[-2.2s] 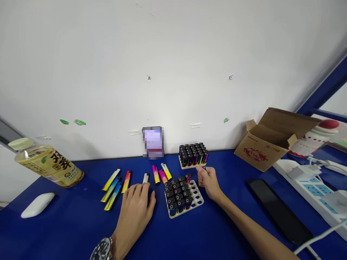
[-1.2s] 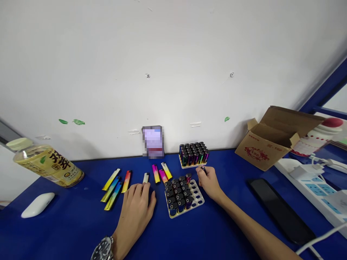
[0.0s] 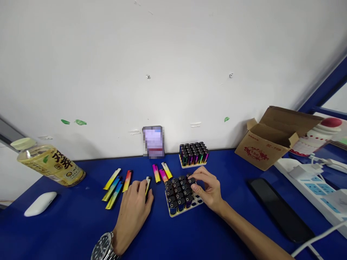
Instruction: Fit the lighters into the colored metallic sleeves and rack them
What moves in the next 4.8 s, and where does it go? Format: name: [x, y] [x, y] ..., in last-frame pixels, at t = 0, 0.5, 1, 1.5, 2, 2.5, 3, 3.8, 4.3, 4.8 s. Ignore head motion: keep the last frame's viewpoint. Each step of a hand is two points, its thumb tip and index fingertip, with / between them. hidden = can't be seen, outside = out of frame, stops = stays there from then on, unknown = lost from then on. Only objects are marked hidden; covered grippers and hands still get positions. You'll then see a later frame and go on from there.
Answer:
silver-gold lighter: [147, 185] [149, 186] [160, 192] [210, 162] [204, 169] [206, 169] [205, 169] [211, 170] stops
red-gold lighter: [127, 181] [127, 181] [127, 181] [127, 181] [129, 174] [135, 178] stops
left hand: [148, 188]/[149, 181] [149, 189]/[150, 185] [158, 200]/[162, 186] [146, 184]/[145, 173] [145, 185]/[142, 176] [148, 188]/[146, 181] stops
right hand: [192, 184]/[188, 181] [195, 181]/[191, 179] [181, 201]/[178, 186] [206, 162]/[204, 168] [196, 167]/[206, 177] [197, 167]/[205, 177] [197, 168]/[206, 178] [200, 165]/[210, 178] [202, 174]/[211, 181] [201, 173]/[211, 179]

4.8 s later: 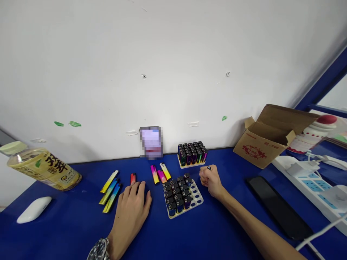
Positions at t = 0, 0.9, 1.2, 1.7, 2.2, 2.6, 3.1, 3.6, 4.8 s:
cream lighter rack with empty slots: [182, 197] [182, 197] [182, 197] [182, 197] [182, 197] [182, 197] [182, 197] [181, 198] [172, 201]
silver-gold lighter: [209, 170] [209, 171] [203, 167] [200, 184] [193, 187] [193, 188] [186, 191] [179, 194] [179, 194]
red-gold lighter: [133, 180] [133, 180] [133, 180] [139, 182] [143, 188] [147, 193] [171, 222] [206, 174] [204, 175]
left hand: [147, 190]/[146, 184] [147, 190]/[145, 183] [147, 189]/[146, 183] [146, 188]/[145, 182] [145, 189]/[146, 183] [150, 192]/[151, 183] [165, 233]/[170, 220] [172, 212]/[161, 181] [155, 212]/[151, 179]
right hand: [200, 173]/[210, 179] [197, 168]/[207, 179] [208, 158]/[198, 163] [195, 177]/[201, 179] [192, 186]/[196, 189] [193, 188]/[192, 185] [164, 238]/[163, 205] [205, 162]/[203, 178] [201, 164]/[203, 181]

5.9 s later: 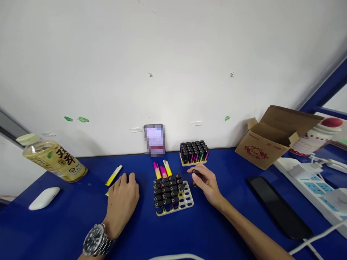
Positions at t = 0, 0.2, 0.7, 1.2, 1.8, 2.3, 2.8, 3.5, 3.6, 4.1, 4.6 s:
red-gold lighter: [196, 178] [191, 188] [184, 195] [182, 194] [182, 194] [182, 194] [182, 194] [182, 194] [182, 194] [182, 194] hidden
blue-gold lighter: hidden hidden [134, 182] [144, 180] [207, 178] [204, 176] [203, 176] [197, 177] [194, 175] [186, 199] [185, 201]
blue-gold lighter: [108, 193] [108, 193] [108, 193] [108, 193] [108, 193] [137, 177] stops
left hand: [133, 180]/[133, 178] [134, 181]/[137, 177] [135, 185]/[138, 181] [145, 181]/[147, 172] [142, 183]/[146, 177] [137, 181]/[139, 174] stops
right hand: [193, 174]/[188, 174] [190, 186]/[187, 182] [186, 199]/[181, 199] [190, 196]/[183, 187] [205, 174]/[202, 174] [202, 166]/[204, 183] [201, 168]/[202, 182] [198, 166]/[190, 177] [194, 170]/[187, 173] [193, 197]/[186, 200] [194, 197]/[182, 199]

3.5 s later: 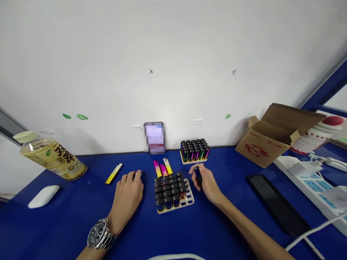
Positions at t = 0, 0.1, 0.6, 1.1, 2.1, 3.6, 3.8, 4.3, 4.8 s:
blue-gold lighter: [198, 176] [195, 173] [187, 197] stops
blue-gold lighter: [139, 175] [139, 175] [139, 175] [139, 176] [142, 175] [198, 172] [199, 172] [199, 171] [194, 169]
silver-gold lighter: [114, 173] [114, 173] [114, 173] [114, 173] [114, 173] [114, 173] [114, 173] [119, 168] [136, 171]
left hand: [139, 179]/[141, 171] [139, 179]/[141, 171] [138, 179]/[141, 171] [138, 180]/[141, 172] [146, 176]/[144, 167] [168, 202]/[172, 190] [139, 174]/[140, 169] [132, 172]/[126, 165] [137, 174]/[138, 167]
right hand: [198, 164]/[190, 175] [194, 169]/[187, 171] [194, 195]/[187, 198] [195, 195]/[183, 197] [191, 195]/[190, 192] [196, 160]/[197, 177] [197, 162]/[199, 178] [197, 163]/[198, 177] [197, 160]/[189, 166]

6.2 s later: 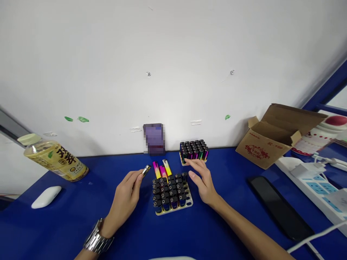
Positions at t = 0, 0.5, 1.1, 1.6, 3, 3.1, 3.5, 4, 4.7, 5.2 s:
silver-gold lighter: [145, 172] [206, 161] [200, 171] [200, 170] [188, 181] [188, 181] [186, 182] stops
magenta-gold lighter: [157, 170] [157, 170] [157, 170] [157, 170] [150, 174] [150, 174] [150, 174] [166, 181] [199, 167] [203, 170]
left hand: [143, 176]/[147, 172] [150, 158]/[155, 159] [141, 149]/[142, 153] [151, 169]/[156, 163] [152, 172]/[154, 168] [152, 172]/[154, 168] [154, 172]/[153, 169] [170, 185]/[174, 171] [158, 166]/[161, 170] [159, 167]/[161, 171]
right hand: [188, 171]/[182, 161] [204, 158]/[199, 161] [196, 161]/[199, 177] [198, 161]/[200, 177] [195, 177]/[185, 177] [196, 178]/[185, 179] [192, 180]/[187, 182] [180, 181]/[172, 166] [194, 165]/[194, 167] [200, 161]/[203, 176]

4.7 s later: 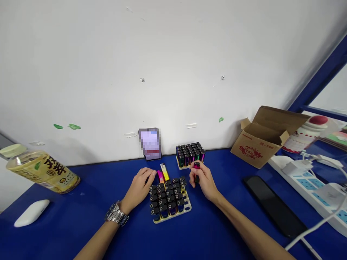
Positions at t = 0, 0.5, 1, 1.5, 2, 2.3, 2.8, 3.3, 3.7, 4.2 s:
magenta-gold lighter: [196, 170] [200, 173] [199, 173] [199, 174] [189, 183] [188, 188] [185, 189] [186, 190] [187, 189] [184, 193]
left hand: [155, 172]/[158, 175] [155, 172]/[158, 176] [156, 173]/[158, 175] [158, 176]/[162, 174] [160, 177]/[161, 176] [159, 177]/[160, 175] [158, 177]/[158, 173] [158, 178]/[155, 176] [158, 177]/[152, 182] [158, 178]/[152, 182]
right hand: [191, 169]/[191, 170] [197, 164]/[200, 179] [197, 165]/[199, 179] [196, 164]/[199, 179] [191, 177]/[187, 180] [191, 184]/[187, 190] [190, 186]/[186, 186] [191, 187]/[186, 189] [192, 185]/[191, 190] [189, 190]/[189, 191]

